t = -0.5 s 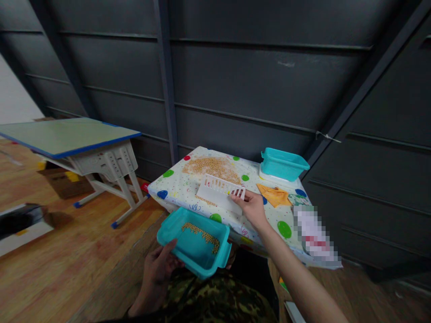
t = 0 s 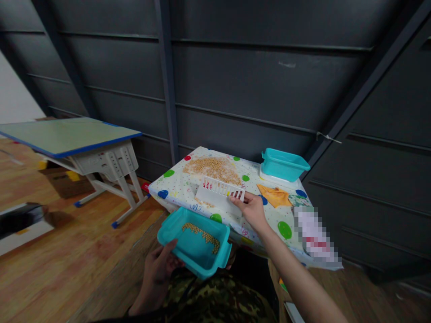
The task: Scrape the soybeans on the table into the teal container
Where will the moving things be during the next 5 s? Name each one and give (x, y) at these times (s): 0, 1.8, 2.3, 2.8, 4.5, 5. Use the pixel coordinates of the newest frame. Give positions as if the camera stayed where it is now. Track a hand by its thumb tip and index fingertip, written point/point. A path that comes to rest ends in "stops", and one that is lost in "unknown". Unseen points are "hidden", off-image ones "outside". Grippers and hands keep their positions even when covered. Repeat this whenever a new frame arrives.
teal plastic container: (194, 241) (191, 240) (188, 239) (185, 237) (188, 249) (184, 247)
white slotted plastic scraper: (220, 195) (215, 190) (213, 192) (217, 196) (229, 190) (231, 193)
right hand: (228, 196)/(230, 202) (222, 193)/(228, 204) (221, 198)/(228, 210) (224, 198)/(235, 213) (235, 191)/(239, 191) (238, 191)/(244, 187)

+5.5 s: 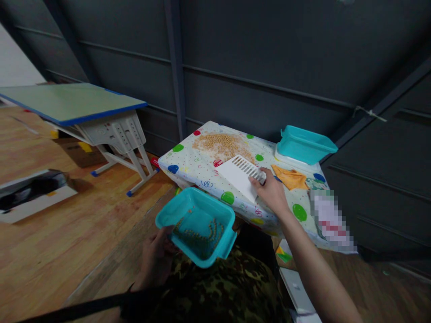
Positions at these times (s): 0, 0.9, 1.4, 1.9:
right hand: (252, 178)/(258, 169) (212, 222)/(212, 232) unknown

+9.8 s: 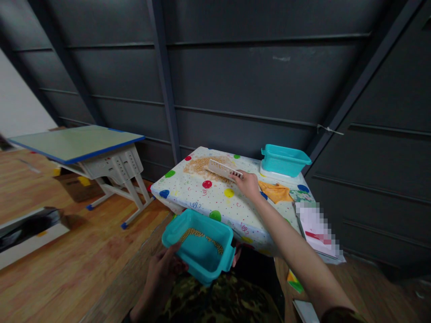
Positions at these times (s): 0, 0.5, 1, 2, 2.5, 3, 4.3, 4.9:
white slotted plastic scraper: (224, 170) (224, 171) (222, 172) (222, 175) (221, 175) (220, 176) (218, 179) (218, 180)
right hand: (232, 175)/(230, 176) (232, 176)/(228, 176) (230, 177)/(227, 176) (228, 178)/(226, 179) (228, 178)/(226, 181) (227, 179)/(226, 181) (225, 181)/(224, 185) (223, 182)/(225, 187)

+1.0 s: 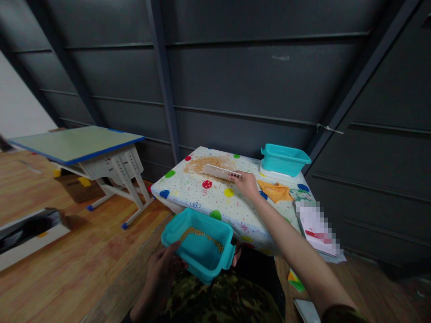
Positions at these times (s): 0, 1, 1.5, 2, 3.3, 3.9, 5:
white slotted plastic scraper: (222, 172) (222, 175) (221, 175) (220, 176) (219, 179) stops
right hand: (231, 176)/(227, 176) (228, 178)/(226, 179) (228, 178)/(226, 180) (227, 179)/(226, 181) (225, 181)/(225, 184) (223, 182)/(225, 187) (221, 182)/(226, 188)

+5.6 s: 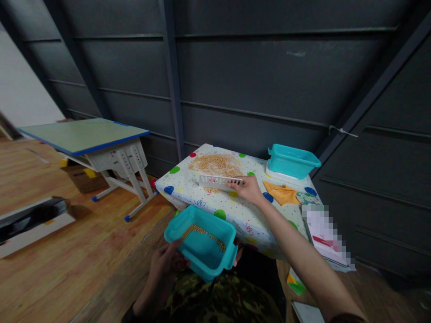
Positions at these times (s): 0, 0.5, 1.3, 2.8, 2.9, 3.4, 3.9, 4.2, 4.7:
white slotted plastic scraper: (220, 182) (219, 184) hidden (221, 193) (222, 194) (225, 199) (229, 204) (231, 207) (232, 211)
left hand: (187, 234)/(172, 256) (186, 234)/(176, 253) (185, 232)/(172, 253) (182, 230)/(175, 246) stops

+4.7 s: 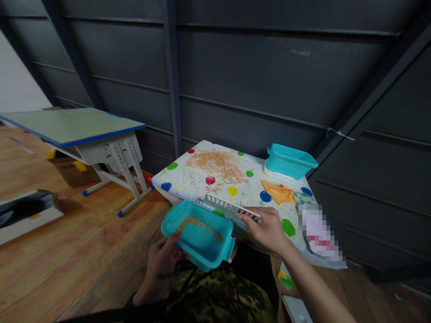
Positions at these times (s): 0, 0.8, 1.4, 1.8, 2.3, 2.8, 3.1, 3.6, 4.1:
white slotted plastic scraper: (231, 209) (236, 197) (239, 187) (234, 189) (228, 194) (220, 204) (217, 210) (224, 192) (222, 196)
right hand: (237, 210)/(233, 216) (242, 200)/(238, 204) (244, 189)/(245, 197) (238, 192)/(239, 199) (234, 197)/(230, 201) (229, 207)/(221, 210) (225, 212)/(217, 215) (229, 197)/(228, 207) (228, 200)/(224, 205)

